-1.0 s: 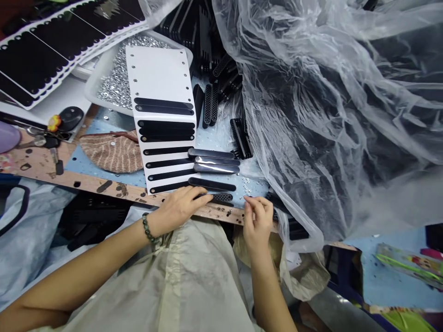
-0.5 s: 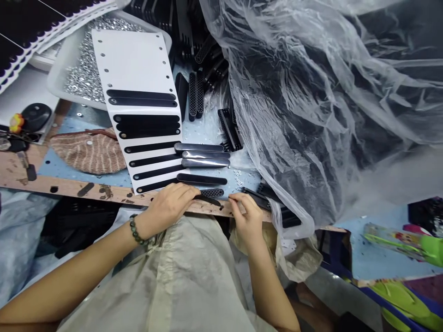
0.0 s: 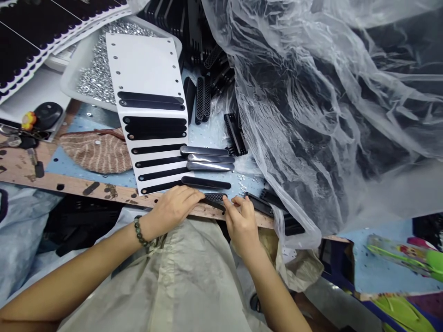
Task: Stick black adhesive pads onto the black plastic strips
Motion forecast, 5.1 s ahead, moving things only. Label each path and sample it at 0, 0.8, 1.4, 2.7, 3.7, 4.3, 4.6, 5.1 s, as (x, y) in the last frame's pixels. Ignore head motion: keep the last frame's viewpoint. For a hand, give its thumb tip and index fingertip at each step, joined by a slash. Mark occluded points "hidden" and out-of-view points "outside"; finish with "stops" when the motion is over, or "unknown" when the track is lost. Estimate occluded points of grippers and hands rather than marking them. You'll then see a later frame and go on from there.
black perforated plastic strip: (209, 198) (201, 198) (199, 200) (203, 198) (211, 189) hidden hidden hidden
bunch of black plastic strips: (208, 161) (208, 161) (208, 161) (208, 161) (214, 162) (223, 157) (224, 160) (207, 174)
white sheet of black adhesive pads: (150, 113) (150, 113) (150, 113) (150, 113) (150, 113) (150, 113) (150, 113) (157, 127)
left hand: (196, 203)/(204, 198) (187, 202)/(189, 195) (182, 205)/(188, 195) (184, 199)/(188, 198) (210, 203)/(212, 152) (225, 184)/(221, 137) (236, 184)/(230, 145) (147, 181)/(132, 159)
right hand: (231, 208)/(223, 198) (215, 218)/(214, 218) (214, 201)/(214, 198) (210, 198)/(218, 199) (221, 194)/(218, 189) (239, 198)/(249, 170) (205, 194)/(231, 144) (203, 198)/(207, 159)

